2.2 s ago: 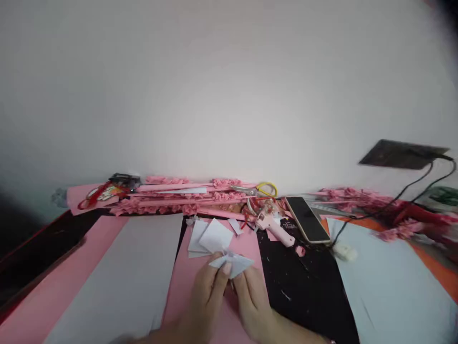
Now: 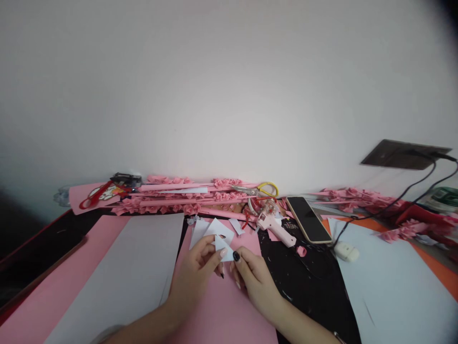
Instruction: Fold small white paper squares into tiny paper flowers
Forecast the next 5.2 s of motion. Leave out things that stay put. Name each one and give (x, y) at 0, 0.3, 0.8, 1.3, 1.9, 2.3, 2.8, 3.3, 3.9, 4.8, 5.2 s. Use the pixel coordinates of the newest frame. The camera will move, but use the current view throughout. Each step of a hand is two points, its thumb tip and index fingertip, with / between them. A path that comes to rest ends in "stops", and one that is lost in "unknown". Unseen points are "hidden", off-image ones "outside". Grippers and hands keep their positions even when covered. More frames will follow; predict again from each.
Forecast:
folded white paper square: (225, 250) (224, 249) (232, 263) (229, 262) (226, 261) (225, 262) (224, 264) (226, 258) (227, 259) (231, 281) (231, 285)
left hand: (224, 248)/(226, 243) (223, 247)/(225, 241) (227, 268)/(231, 259) (227, 259)/(229, 266) (223, 258)/(227, 264) (222, 258)/(226, 267) (222, 254)/(221, 271) (226, 262)/(232, 269) (226, 260)/(237, 256) (230, 278)/(231, 283) (234, 289)/(232, 299)
right hand: (235, 255)/(235, 275) (233, 256)/(234, 278) (236, 257)/(241, 270) (239, 250)/(239, 260) (232, 258)/(234, 267) (232, 258)/(234, 269) (232, 260)/(234, 271) (235, 255)/(236, 268) (233, 252)/(237, 265) (227, 266)/(241, 281) (227, 269)/(240, 288)

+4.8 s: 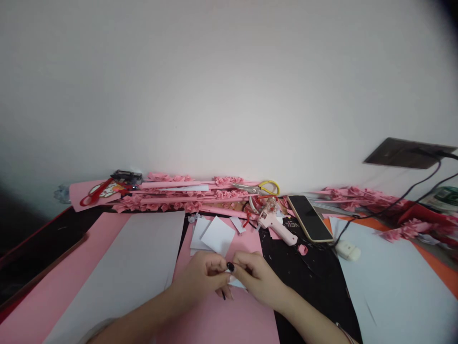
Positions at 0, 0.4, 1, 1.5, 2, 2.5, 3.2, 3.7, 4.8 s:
folded white paper square: (233, 279) (233, 283) (235, 271) (233, 262) (234, 262) (231, 262) (228, 261) (232, 269) (232, 272)
left hand: (232, 276)/(233, 281) (236, 287)/(234, 297) (235, 269)/(225, 280) (231, 259)/(226, 273) (231, 261)/(213, 273) (230, 254)/(227, 271) (233, 257)/(227, 270) (235, 270)/(227, 278) (236, 274)/(232, 279)
right hand: (229, 265)/(243, 279) (229, 267)/(243, 286) (233, 257)/(247, 274) (235, 254)/(246, 271) (236, 255)/(250, 272) (238, 254)/(241, 275) (232, 272)/(233, 267) (230, 263)/(244, 267) (232, 258)/(242, 264)

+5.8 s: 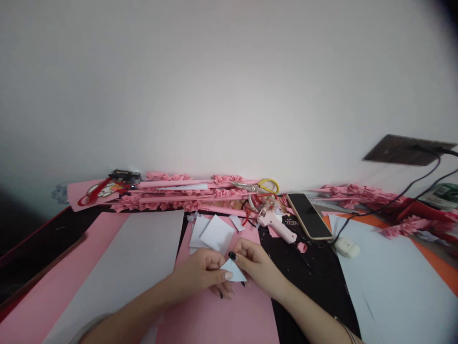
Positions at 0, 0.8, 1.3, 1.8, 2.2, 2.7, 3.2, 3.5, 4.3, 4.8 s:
folded white paper square: (233, 271) (232, 277) (232, 281) (230, 274) (228, 264) (229, 265) (233, 266) (230, 250) (224, 244) (226, 250)
left hand: (234, 274)/(228, 281) (235, 281)/(231, 287) (236, 278)/(234, 285) (234, 267)/(231, 280) (231, 261)/(229, 276) (229, 259)/(225, 266) (232, 259)/(225, 269) (228, 253)/(225, 263) (224, 245)/(226, 249) (227, 249)/(229, 251)
right hand: (231, 252)/(238, 261) (228, 256)/(240, 266) (228, 261)/(237, 272) (228, 261)/(243, 275) (233, 254)/(238, 267) (231, 256)/(234, 263) (234, 252)/(244, 265) (236, 248)/(240, 260) (241, 253)/(234, 228) (240, 246)/(235, 240)

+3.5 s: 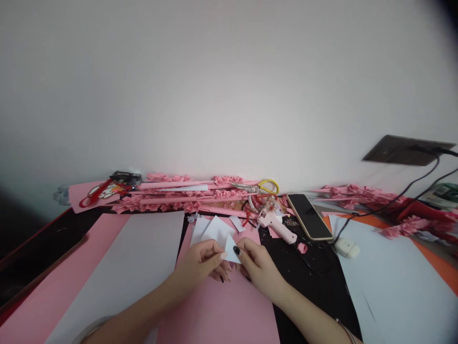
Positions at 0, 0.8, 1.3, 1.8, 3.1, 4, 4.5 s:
left hand: (229, 253)/(225, 263) (224, 245)/(226, 249) (227, 249)/(229, 252) (230, 253)/(235, 249) (229, 250)/(232, 249) (230, 255)/(231, 250) (230, 257)/(230, 254)
right hand: (236, 248)/(240, 260) (241, 253)/(234, 228) (240, 246)/(235, 240) (239, 249)/(230, 243) (241, 257)/(227, 247) (243, 266)/(225, 249) (249, 247)/(246, 227)

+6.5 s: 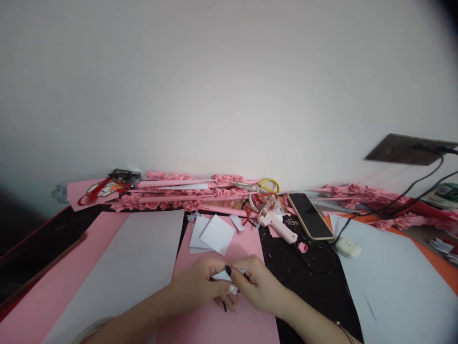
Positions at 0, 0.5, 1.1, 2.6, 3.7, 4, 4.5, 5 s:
folded white paper square: (226, 276) (230, 268) (228, 266) (229, 258) (224, 255) (224, 256) (225, 259) (226, 260)
left hand: (239, 291)/(236, 293) (236, 278)/(236, 281) (237, 275)/(237, 280) (226, 250)/(230, 257) (232, 258)/(229, 246) (231, 257)/(229, 246) (233, 261)/(233, 253) (233, 262)/(234, 255)
right hand: (226, 269)/(239, 296) (235, 261)/(238, 283) (231, 264)/(235, 280) (235, 259)/(239, 269) (233, 258)/(243, 267) (233, 256)/(241, 265) stops

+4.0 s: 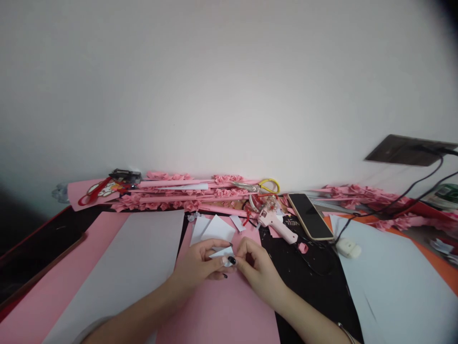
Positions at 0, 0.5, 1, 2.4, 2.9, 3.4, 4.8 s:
folded white paper square: (224, 255) (225, 259) (226, 259) (229, 266) (229, 264) (228, 265) (236, 243)
left hand: (231, 257)/(230, 246) (234, 261)/(233, 253) (233, 262)/(234, 255) (234, 270)/(231, 252) (235, 267)/(230, 253) (233, 267)/(230, 253) (230, 258)/(231, 244)
right hand: (234, 256)/(241, 264) (235, 256)/(239, 264) (235, 253)/(239, 261) (234, 251)/(243, 264) (234, 252)/(242, 268) (235, 257)/(241, 273) (243, 242)/(247, 262)

